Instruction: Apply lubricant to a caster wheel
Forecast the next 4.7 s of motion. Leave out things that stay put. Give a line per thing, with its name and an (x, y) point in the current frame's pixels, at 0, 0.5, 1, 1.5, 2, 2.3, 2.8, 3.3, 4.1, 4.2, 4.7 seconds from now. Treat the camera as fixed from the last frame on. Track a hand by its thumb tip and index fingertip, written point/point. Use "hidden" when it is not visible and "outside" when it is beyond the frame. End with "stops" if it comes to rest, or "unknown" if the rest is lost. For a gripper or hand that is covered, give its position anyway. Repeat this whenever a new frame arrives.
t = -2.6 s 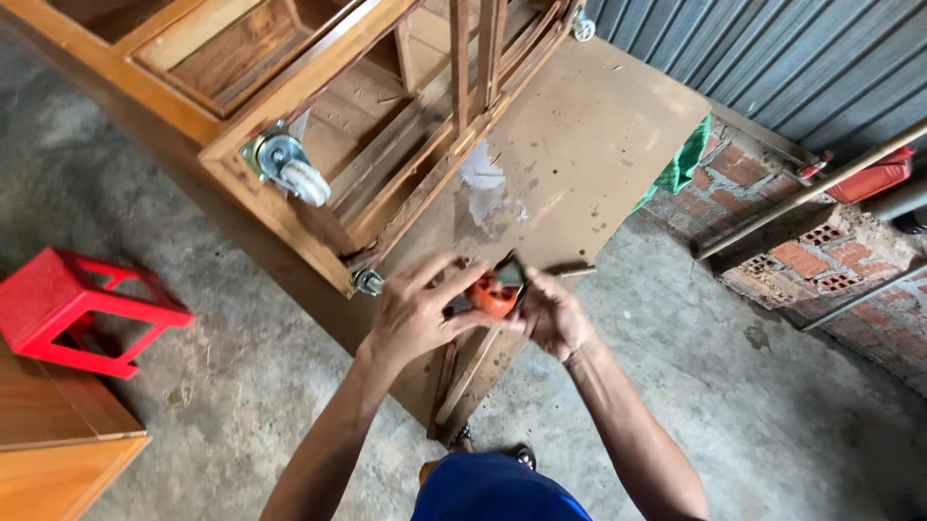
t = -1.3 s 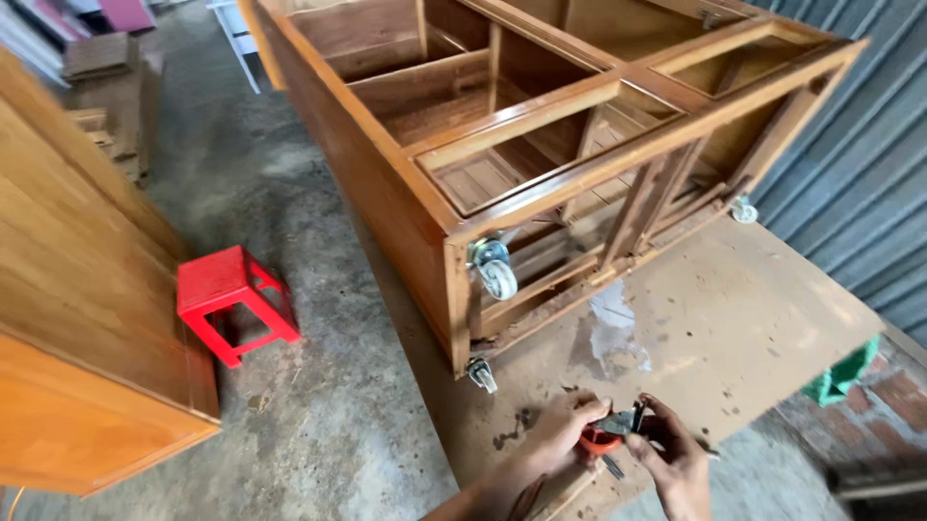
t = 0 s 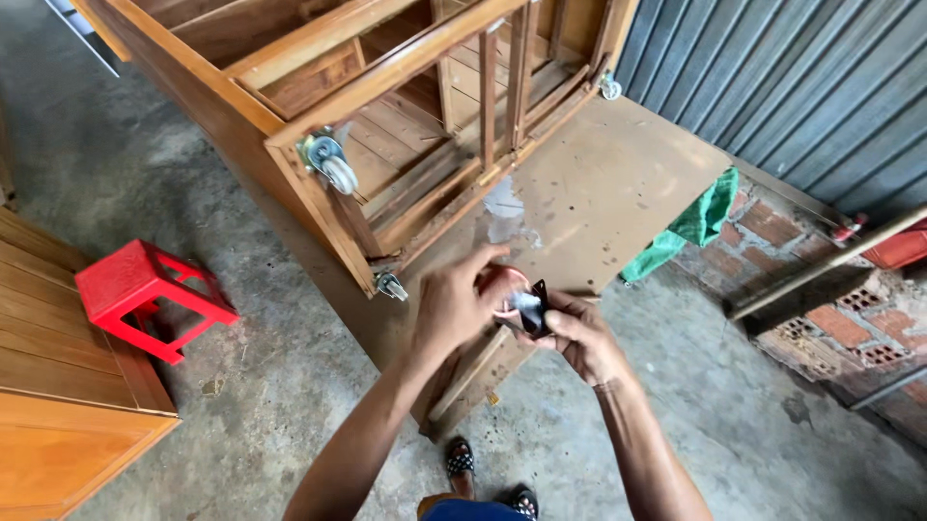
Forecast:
orange caster wheel with metal plate: (519, 302) (586, 281) (579, 160) (608, 22) (644, 7) outside outside (639, 57) (602, 144) (608, 133) (616, 122)
left hand: (518, 278)/(507, 254) (574, 298)/(574, 329) (582, 178)/(592, 140) (611, 41)/(606, 11) (673, 7)/outside outside (681, 10)/outside (655, 41)/(661, 20) (619, 138)/(597, 145) (621, 126)/(601, 127) (600, 126)/(606, 137)
right hand: (547, 316)/(524, 295) (624, 272)/(593, 257) (602, 128)/(569, 162) (647, 6)/(624, 22) (657, 9)/(631, 25) outside outside (627, 69)/(622, 77) (600, 132)/(587, 147) (602, 126)/(593, 143) (627, 83)/(597, 112)

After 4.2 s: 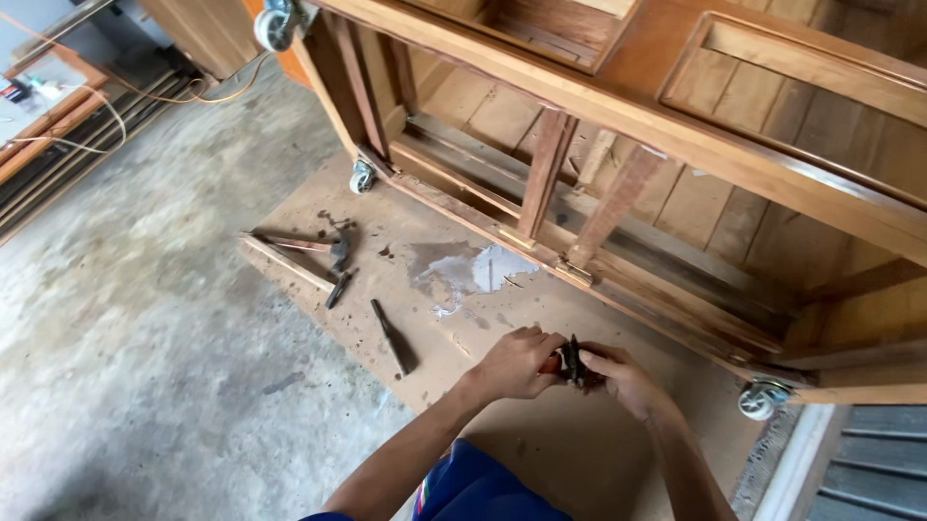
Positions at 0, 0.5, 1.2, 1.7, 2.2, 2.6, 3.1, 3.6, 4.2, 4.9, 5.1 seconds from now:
orange caster wheel with metal plate: (566, 363) (560, 363) (604, 350) (698, 440) (710, 437) (722, 371) (710, 380) outside (573, 447) outside outside
left hand: (569, 376)/(563, 348) (555, 342)/(556, 361) (603, 373)/(601, 332) (681, 443)/(701, 423) (672, 433)/(688, 397) (731, 393)/(722, 356) (708, 395)/(689, 357) outside (566, 478)/(586, 432) outside outside
right hand: (580, 355)/(561, 351) (600, 357)/(565, 330) (631, 324)/(615, 320) (729, 442)/(703, 422) (713, 448)/(719, 437) (746, 407)/(750, 371) (812, 423)/(740, 424) outside (618, 471)/(597, 461) outside outside

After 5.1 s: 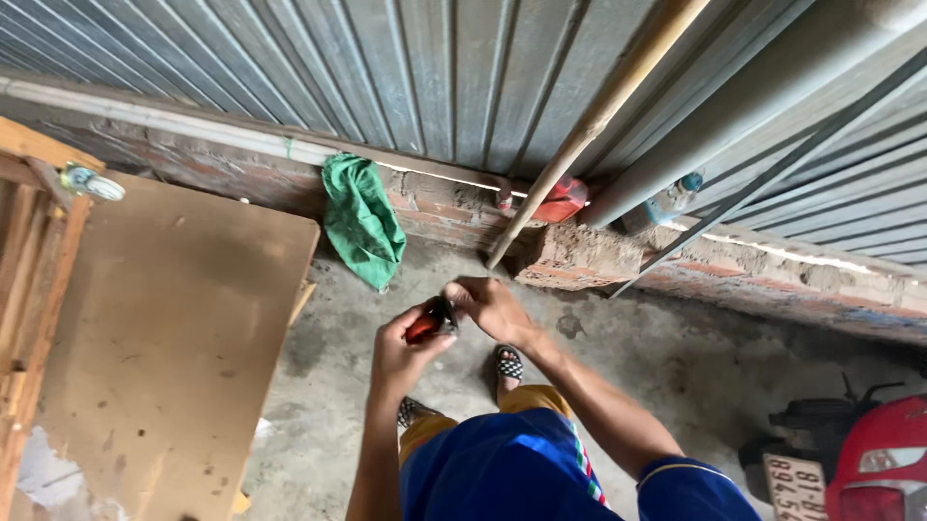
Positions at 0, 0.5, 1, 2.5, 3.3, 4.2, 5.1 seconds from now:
orange caster wheel with metal plate: (430, 321) (454, 281) (324, 341) (180, 512) outside (172, 497) outside
left hand: (456, 338)/(441, 305) (479, 291)/(452, 264) (332, 326)/(313, 313) (186, 513)/(183, 479) outside/(126, 494) (171, 494)/(172, 473) outside/(95, 520)
right hand: (442, 289)/(447, 309) (463, 228)/(447, 225) (359, 309)/(314, 245) outside/(0, 500) outside outside/(13, 475) outside

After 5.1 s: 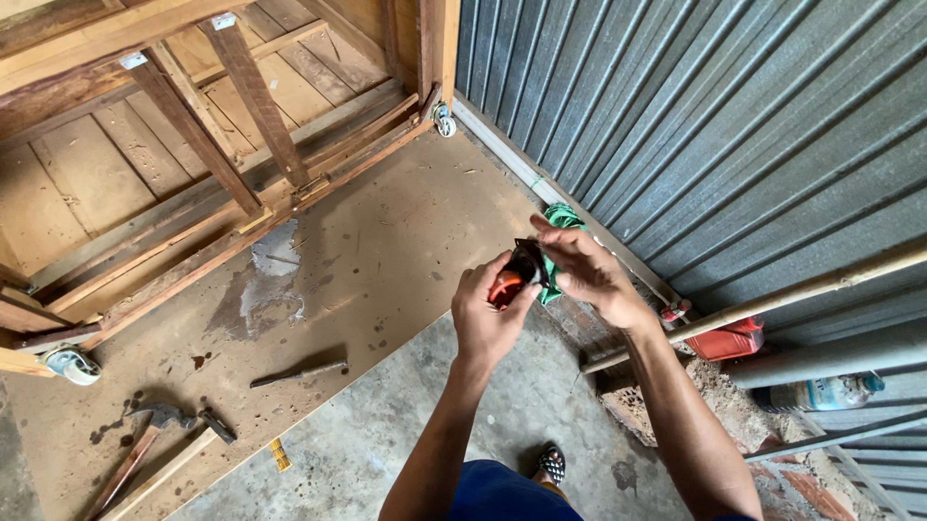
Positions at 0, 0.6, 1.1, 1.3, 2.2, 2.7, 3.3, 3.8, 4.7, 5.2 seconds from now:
orange caster wheel with metal plate: (514, 276) (510, 272) (498, 269) (508, 273) (531, 282) (368, 309) (63, 395) outside outside outside
left hand: (533, 287)/(509, 256) (533, 280)/(503, 245) (524, 280)/(496, 246) (529, 284)/(488, 236) (543, 296)/(540, 271) (387, 318)/(369, 301) (53, 411)/(14, 403) outside outside outside
right hand: (559, 281)/(540, 246) (627, 249)/(535, 238) (607, 259)/(534, 290) (557, 282)/(547, 296) (559, 262)/(528, 244) (379, 278)/(367, 279) (99, 358)/(81, 344) outside outside outside

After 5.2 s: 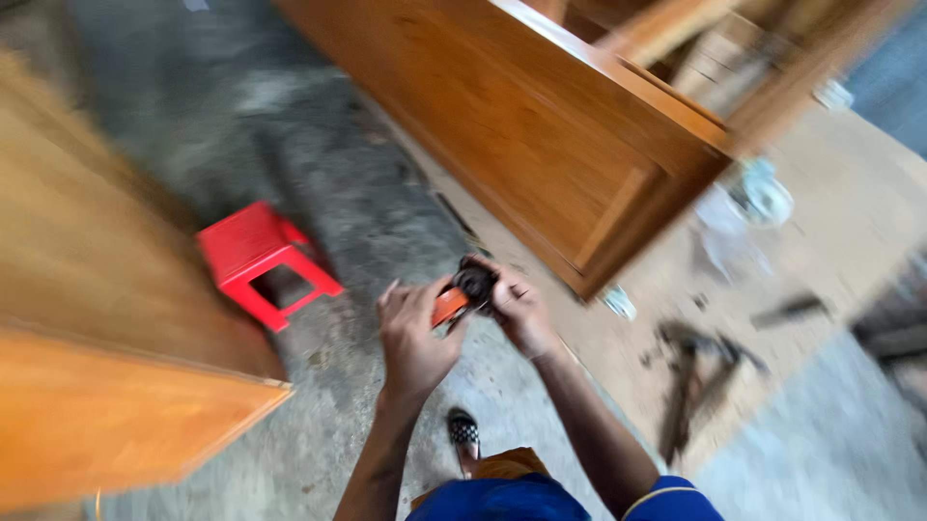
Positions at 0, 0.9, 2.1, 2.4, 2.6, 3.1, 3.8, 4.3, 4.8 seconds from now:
orange caster wheel with metal plate: (463, 294) (791, 340) outside outside outside outside stops
left hand: (472, 318)/(452, 278) (816, 353)/(813, 333) outside outside outside outside outside outside outside
right hand: (498, 285)/(478, 257) outside outside outside outside outside outside outside outside

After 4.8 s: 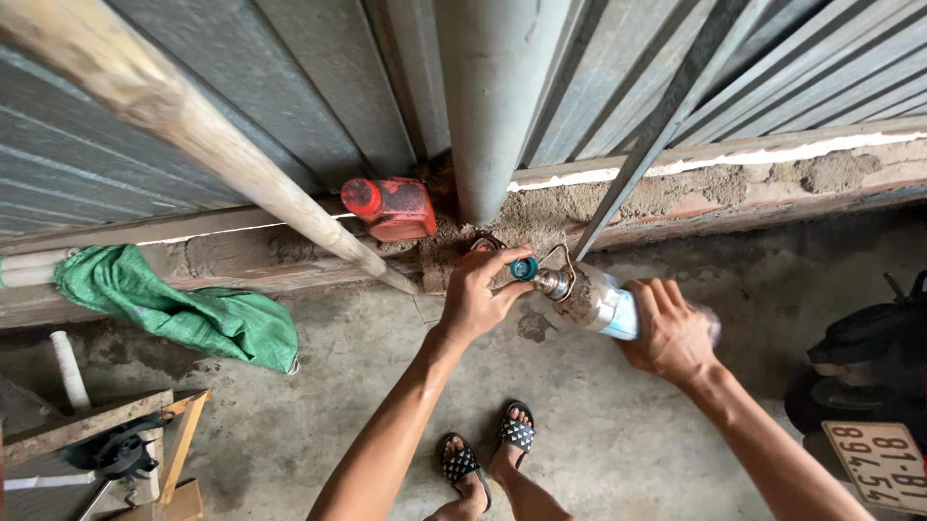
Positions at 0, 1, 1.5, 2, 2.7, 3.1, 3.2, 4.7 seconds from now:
clear plastic oil bottle with blue label: (620, 310) (679, 295) (692, 296) (695, 288) (701, 281) (699, 280) (701, 278) (562, 191)
small blue bottle cap: (523, 268) (522, 268) (525, 270) (525, 261) (528, 258) (526, 256) (527, 257) (415, 274)
left hand: (533, 286)/(531, 252) (546, 278)/(531, 248) (550, 279)/(536, 248) (553, 274)/(536, 242) (554, 270)/(539, 241) (554, 270)/(537, 239) (553, 269)/(537, 239) (448, 287)/(425, 261)
right hand: (624, 336)/(630, 290) (679, 325)/(674, 259) (688, 322)/(682, 262) (691, 316)/(681, 246) (698, 311)/(684, 238) (695, 305)/(684, 233) (695, 305)/(683, 233) (519, 193)/(585, 179)

